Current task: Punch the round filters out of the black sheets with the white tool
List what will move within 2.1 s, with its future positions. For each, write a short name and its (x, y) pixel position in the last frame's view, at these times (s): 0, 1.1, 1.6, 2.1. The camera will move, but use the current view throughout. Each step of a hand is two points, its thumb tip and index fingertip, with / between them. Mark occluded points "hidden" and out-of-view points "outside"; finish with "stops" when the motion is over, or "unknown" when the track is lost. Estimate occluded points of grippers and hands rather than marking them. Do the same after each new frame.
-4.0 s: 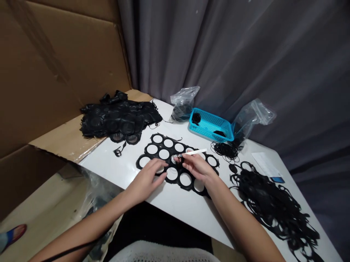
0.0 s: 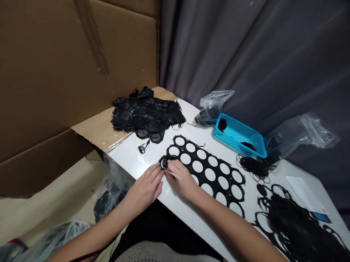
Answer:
white pen-like tool: (173, 174) (261, 163) (263, 165) (265, 119)
bunch of black round filter rings: (166, 162) (233, 162) (237, 162) (247, 124)
left hand: (162, 182)/(167, 172) (237, 160)/(233, 147) (238, 158)/(238, 148) (207, 130)/(205, 126)
right hand: (167, 170)/(168, 176) (250, 166)/(248, 167) (252, 170)/(249, 170) (243, 121)/(250, 124)

